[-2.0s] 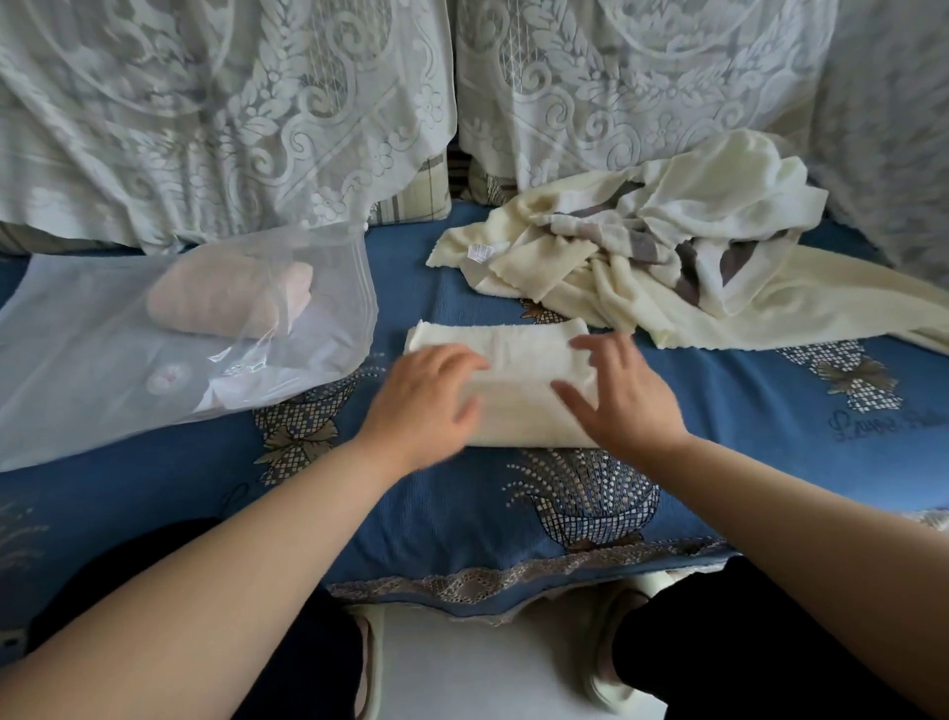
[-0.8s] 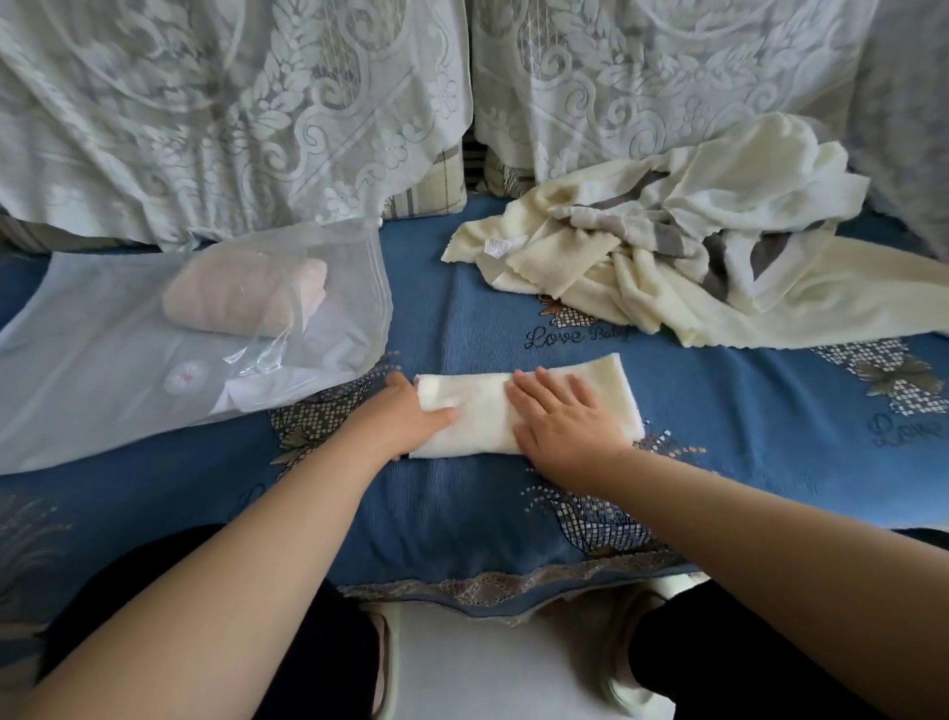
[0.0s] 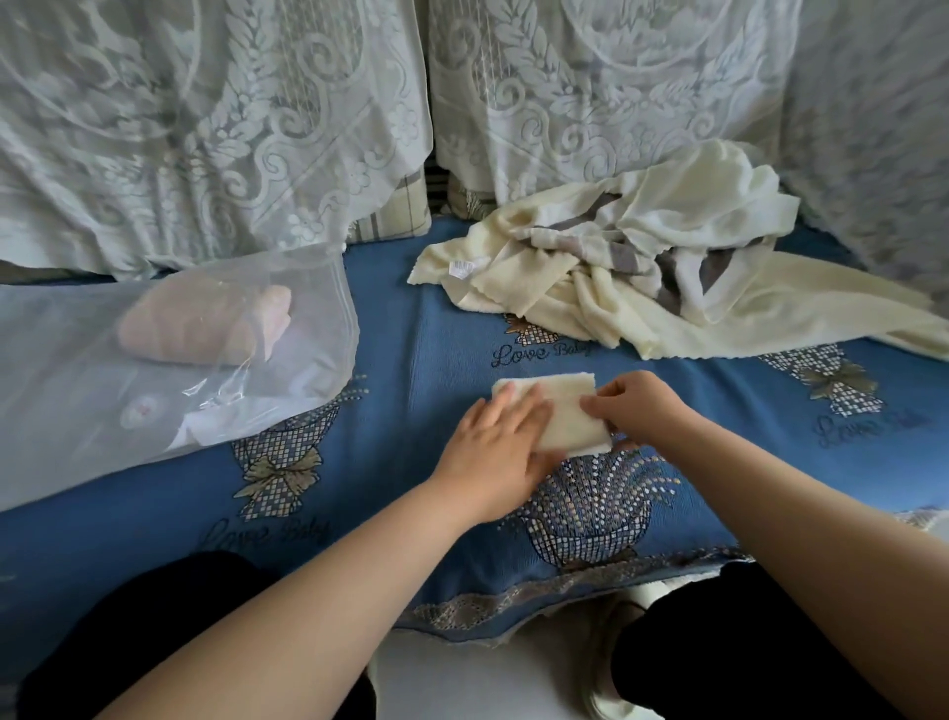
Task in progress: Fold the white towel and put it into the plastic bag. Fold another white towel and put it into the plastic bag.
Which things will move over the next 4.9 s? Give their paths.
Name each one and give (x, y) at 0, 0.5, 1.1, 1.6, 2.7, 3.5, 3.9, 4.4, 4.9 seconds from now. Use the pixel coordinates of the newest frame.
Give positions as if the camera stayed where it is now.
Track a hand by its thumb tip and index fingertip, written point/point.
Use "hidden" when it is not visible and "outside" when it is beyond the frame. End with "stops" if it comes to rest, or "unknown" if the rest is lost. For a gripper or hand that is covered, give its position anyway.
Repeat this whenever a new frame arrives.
white towel: (555, 413) (424, 316) (169, 381) (144, 409) (162, 413) stops
white towel: (700, 202) (700, 202) hidden hidden (699, 199) (495, 305) (563, 324) (570, 382) (602, 355)
translucent plastic zip bag: (171, 368) (171, 368) (112, 384) (109, 388) (141, 387) stops
left hand: (559, 446)/(546, 392) (320, 318)/(278, 273) (213, 381)/(207, 319) (224, 390)/(202, 326) (429, 313)/(447, 306) (435, 326)/(448, 327) (452, 386)/(436, 315) (456, 392)/(459, 398) (560, 419)/(561, 433)
right hand: (580, 403)/(597, 417) (447, 314)/(449, 321) (248, 377)/(238, 378) (197, 396)/(186, 408) (622, 233)/(634, 224) (489, 279)/(505, 252) (473, 376)/(497, 393) (574, 344)/(560, 364) (649, 320)/(600, 347)

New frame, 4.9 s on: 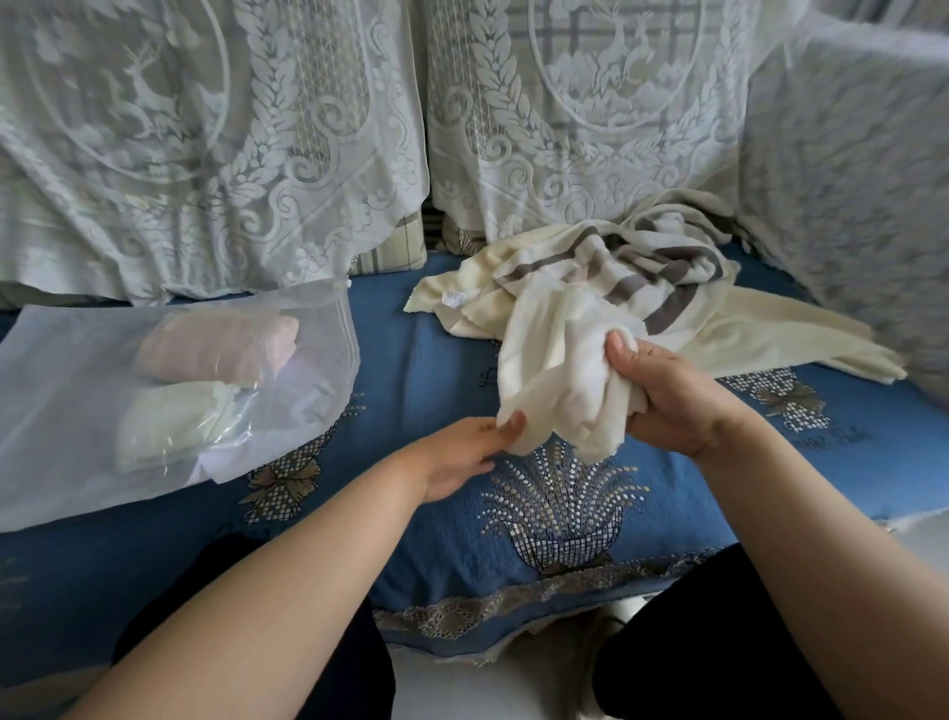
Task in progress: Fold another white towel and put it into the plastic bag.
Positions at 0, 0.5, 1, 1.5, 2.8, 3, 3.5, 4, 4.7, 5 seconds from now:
white towel: (568, 368) (542, 356) (495, 484) (506, 485) (491, 349) (497, 395) (503, 451) stops
left hand: (535, 424)/(538, 442) (432, 327)/(437, 324) (379, 459)/(389, 450) (511, 450)/(496, 458) (358, 300)/(352, 329) (348, 323)/(341, 351) (382, 393)/(375, 399) (453, 497)/(441, 514) (414, 479)/(401, 511) (385, 519)/(368, 535)
right hand: (601, 336)/(565, 360) (631, 310)/(628, 327) (580, 475)/(594, 481) (553, 448)/(547, 455) (618, 308)/(618, 315) (646, 290)/(643, 298) (573, 348)/(601, 346) (618, 512)/(634, 507) (646, 478)/(631, 475) (655, 479)/(633, 473)

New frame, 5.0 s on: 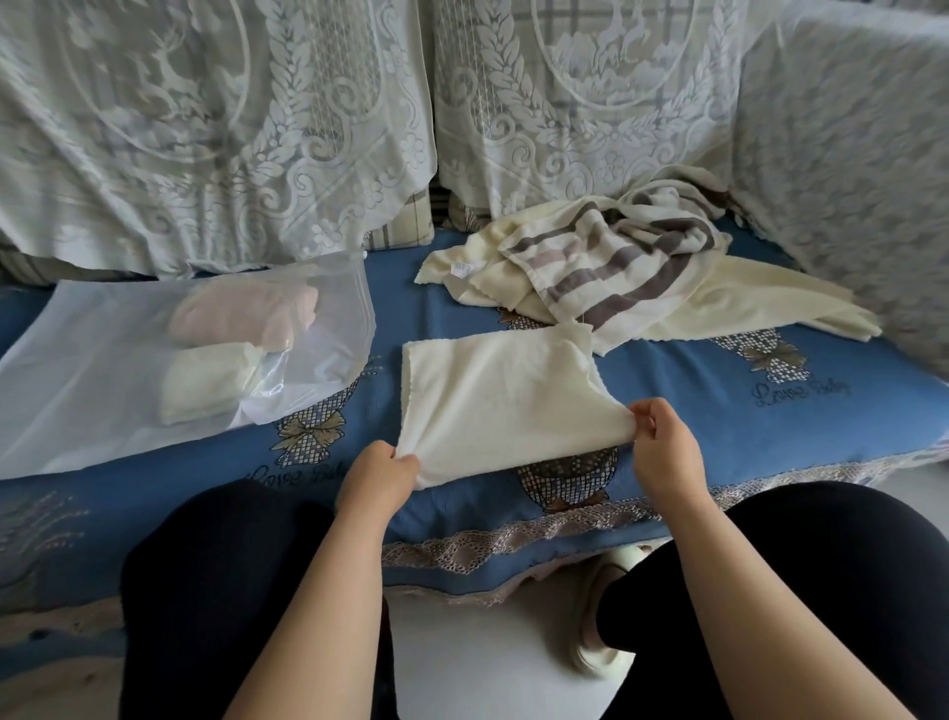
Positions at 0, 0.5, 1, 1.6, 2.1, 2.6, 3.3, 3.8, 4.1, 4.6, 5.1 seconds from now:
white towel: (507, 401) (511, 410) (509, 406) (502, 410) (505, 400) (516, 406) (510, 384) (504, 395) (521, 383) (533, 377) (568, 368)
left hand: (406, 458)/(392, 469) (419, 450)/(393, 460) (510, 421)/(506, 385) (443, 368)/(432, 343) (490, 502)/(485, 416) (406, 432)/(407, 435) (498, 387)/(494, 353) (427, 397)/(384, 380) (438, 381)/(410, 339) (535, 387)/(537, 366) (552, 323)/(554, 338)
right hand: (647, 419)/(627, 415) (602, 444)/(614, 459) (552, 412)/(540, 396) (544, 381)/(544, 356) (583, 509)/(537, 437) (624, 398)/(621, 407) (507, 373)/(499, 348) (548, 376)/(552, 340) (480, 425)/(470, 398) (545, 354)/(528, 332) (574, 314)/(561, 345)

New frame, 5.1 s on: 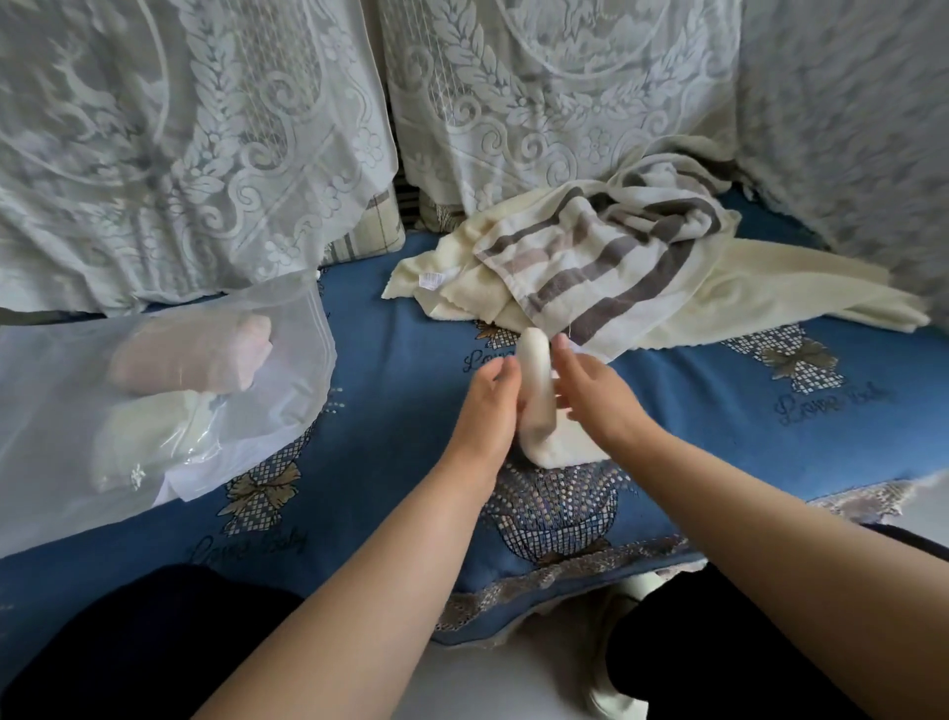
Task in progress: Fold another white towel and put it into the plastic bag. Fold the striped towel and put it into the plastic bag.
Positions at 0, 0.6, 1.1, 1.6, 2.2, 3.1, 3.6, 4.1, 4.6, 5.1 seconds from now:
white towel: (546, 408) (503, 394) (326, 365) (182, 397) (109, 419) (132, 427) stops
brown and white striped towel: (608, 255) (608, 255) (608, 255) (608, 255) (608, 255) (608, 255) (629, 241) (616, 296) (594, 303) (581, 308)
translucent plastic zip bag: (156, 413) (156, 413) (156, 413) (120, 423) (63, 426) (107, 427) stops
left hand: (523, 352)/(532, 364) (500, 372)/(511, 373) (276, 453)/(270, 438) (219, 468)/(149, 431) (177, 477)/(105, 434) (335, 332)/(337, 297) (405, 340)/(417, 327) (479, 395)/(470, 325) (422, 340)/(397, 312) (355, 321)/(363, 313)
right hand: (550, 339)/(540, 372) (511, 377)/(522, 369) (347, 359)/(352, 370) (224, 383)/(204, 387) (185, 400)/(166, 402) (481, 342)/(482, 333) (563, 287)/(574, 294) (426, 352)/(428, 382) (510, 338)/(541, 363) (570, 372)/(582, 365)

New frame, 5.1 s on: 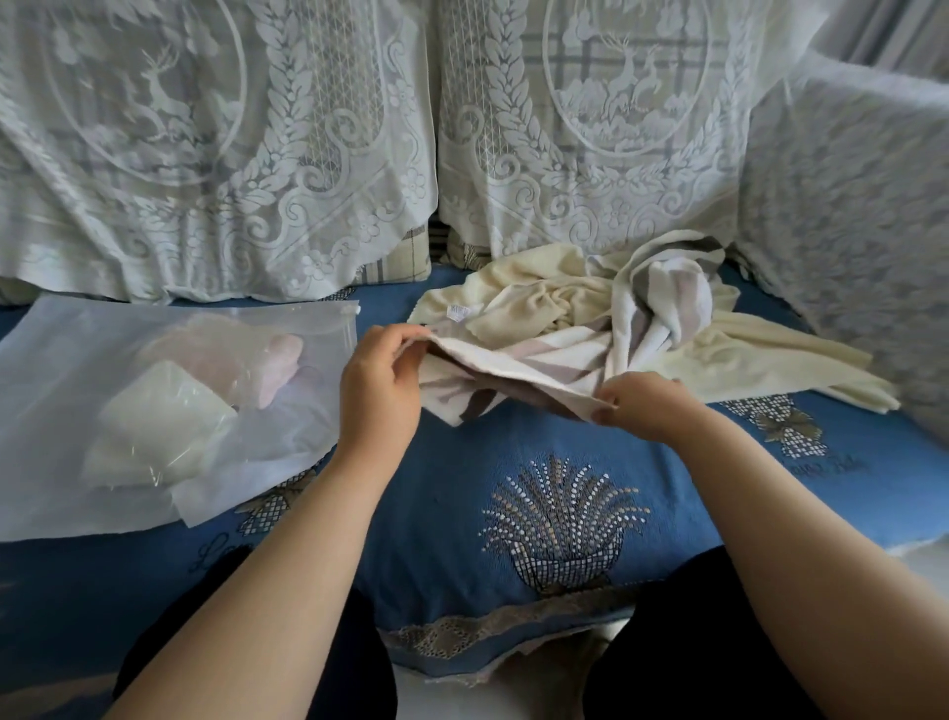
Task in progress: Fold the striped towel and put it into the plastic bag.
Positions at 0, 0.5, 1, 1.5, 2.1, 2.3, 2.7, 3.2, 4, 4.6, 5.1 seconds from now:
brown and white striped towel: (586, 356) (569, 435) (561, 446) (552, 475) (549, 474) (546, 471) (547, 472) (563, 482) (553, 486) (530, 447) (496, 349)
left hand: (414, 342)/(422, 336) (446, 357)/(447, 362) (456, 391)/(473, 401) (469, 419)/(465, 434) (419, 420)/(445, 426) (431, 418)/(454, 423) (473, 433)/(468, 445) (511, 413)/(518, 418) (498, 385)/(499, 354) (435, 312)/(432, 306) (278, 200)/(291, 206)
right hand: (590, 413)/(600, 408) (585, 414)/(618, 414) (587, 413)/(580, 390) (495, 397)/(518, 383) (518, 405)/(504, 393) (553, 381)/(570, 402) (568, 404)/(573, 390) (517, 366)/(513, 392) (502, 396)/(477, 400) (563, 419)/(564, 417) (764, 388)/(748, 373)

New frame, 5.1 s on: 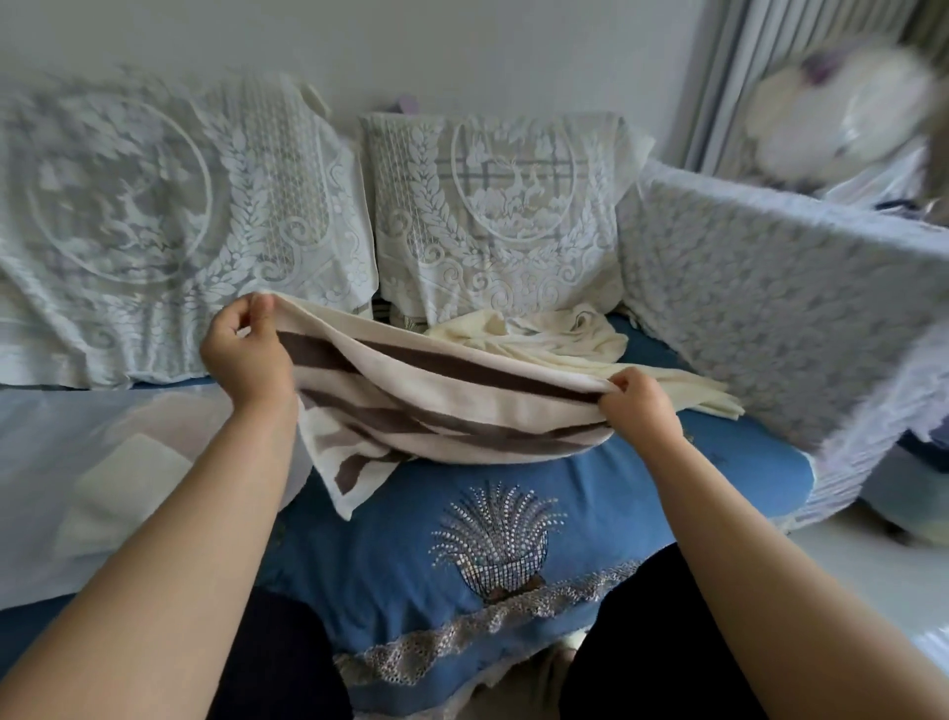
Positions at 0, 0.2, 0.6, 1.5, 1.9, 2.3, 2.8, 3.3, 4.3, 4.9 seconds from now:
brown and white striped towel: (437, 401) (431, 412) (433, 420) (445, 413) (454, 369) (458, 383) (472, 488) (465, 455) (487, 485) (498, 486)
left hand: (258, 293)/(265, 297) (243, 301)/(252, 306) (164, 298)/(195, 306) (145, 265)/(186, 268) (241, 266)/(252, 271) (299, 407)/(306, 407) (301, 510)/(311, 515) (316, 417)/(315, 414) (356, 451)/(322, 447) (385, 481)/(327, 490)
right hand: (616, 398)/(607, 390) (615, 431)/(622, 431) (631, 311)/(615, 301) (635, 311)/(630, 316) (617, 256)/(618, 262) (611, 394)/(608, 386) (618, 490)/(622, 494) (566, 402)/(580, 412) (593, 435)/(625, 437) (406, 515)/(411, 469)

